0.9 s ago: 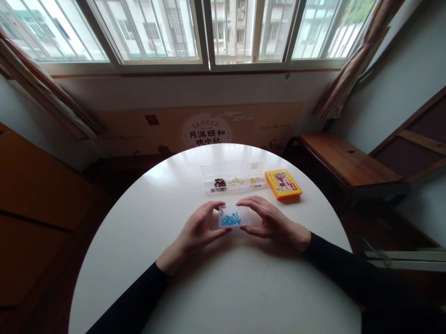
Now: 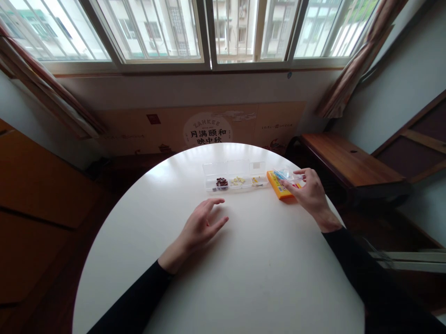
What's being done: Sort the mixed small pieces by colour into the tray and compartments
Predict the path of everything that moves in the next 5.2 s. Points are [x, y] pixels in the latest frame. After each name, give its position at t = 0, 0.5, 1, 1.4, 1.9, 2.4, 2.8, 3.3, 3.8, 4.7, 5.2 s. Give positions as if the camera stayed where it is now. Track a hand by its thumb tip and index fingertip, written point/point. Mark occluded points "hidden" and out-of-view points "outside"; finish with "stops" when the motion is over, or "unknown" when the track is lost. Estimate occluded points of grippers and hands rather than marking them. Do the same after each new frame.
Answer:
clear box of dark brown pieces: [217, 184] [217, 184] [217, 184] [217, 184] [217, 184] [212, 189] [214, 210] [226, 215] [226, 215] [227, 214] [234, 210]
left hand: [225, 218]/[225, 203] [223, 217]/[225, 203] [223, 215]/[225, 202] [221, 212]/[223, 200] [212, 179]/[200, 162] [204, 178]/[202, 178] [205, 197]/[204, 195] [216, 207]/[220, 204] [218, 217]/[223, 205] [222, 222]/[225, 207] [219, 217]/[223, 203]
right hand: [283, 180]/[295, 175] [279, 184]/[295, 179] [281, 182]/[293, 178] [252, 216]/[247, 204] [249, 222]/[242, 206] [249, 222]/[242, 206] [246, 220]/[238, 200] [236, 202]/[227, 199] [235, 214]/[228, 206] [238, 223]/[229, 213] [241, 223]/[237, 212]

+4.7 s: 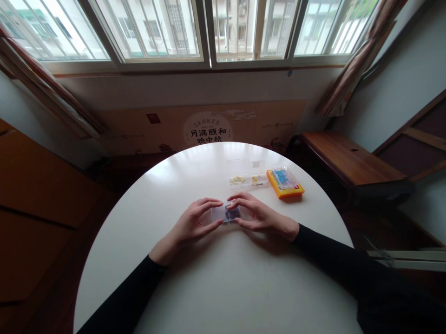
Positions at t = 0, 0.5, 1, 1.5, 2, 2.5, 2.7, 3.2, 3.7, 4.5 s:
clear box of dark brown pieces: [226, 213] [234, 208] [252, 201] [266, 199] [267, 199] [269, 194] stops
clear box of pale yellow pieces: [239, 181] [239, 181] [239, 181] [239, 181] [239, 181] [239, 181] [239, 181] [238, 180] [224, 201] [222, 213]
left hand: [221, 221]/[224, 206] [218, 216]/[223, 202] [217, 216]/[220, 205] [217, 216]/[220, 207] [217, 216]/[220, 208] [222, 200]/[215, 180] [230, 194]/[221, 172] [232, 187]/[226, 169] [218, 212]/[212, 189] [218, 225]/[211, 204]
right hand: [237, 222]/[229, 212] [241, 222]/[237, 211] [253, 214]/[255, 206] [265, 210]/[267, 201] [265, 208]/[268, 199] [262, 211]/[261, 205] [256, 229]/[253, 229] [256, 229]/[247, 229] [252, 226]/[242, 219] [232, 222]/[230, 196]

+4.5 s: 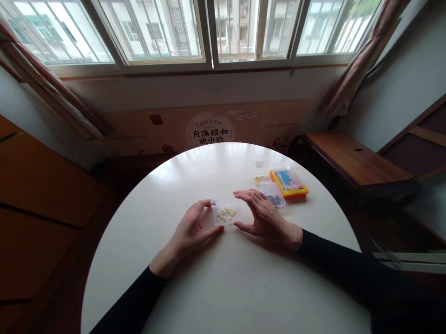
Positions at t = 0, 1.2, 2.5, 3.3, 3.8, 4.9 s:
clear box of pale yellow pieces: [226, 213] [226, 216] [234, 215] [273, 189] stops
left hand: [221, 225]/[215, 205] [221, 223]/[220, 213] [220, 220]/[222, 207] [219, 221]/[223, 209] [224, 202]/[225, 193] [258, 182]/[252, 165]
right hand: [236, 222]/[234, 197] [237, 224]/[228, 216] [234, 235]/[235, 209] [266, 199]/[278, 190] [264, 202]/[282, 187] [263, 203]/[277, 184]

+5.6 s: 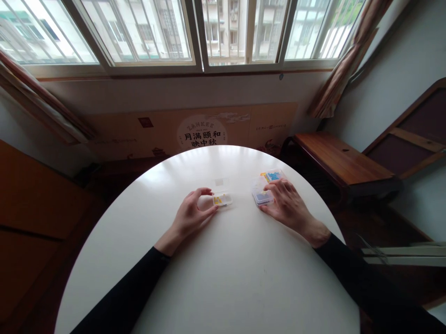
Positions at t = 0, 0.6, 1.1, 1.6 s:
clear box of golden yellow pieces: [222, 199] [216, 210] [217, 211] [219, 216]
left hand: [216, 205]/[211, 193] [210, 216]/[206, 203] [211, 218]/[207, 203] [212, 222]/[206, 210]
right hand: [262, 204]/[264, 192] [259, 197]/[253, 184] [258, 198]/[255, 182] [238, 223]/[233, 208]

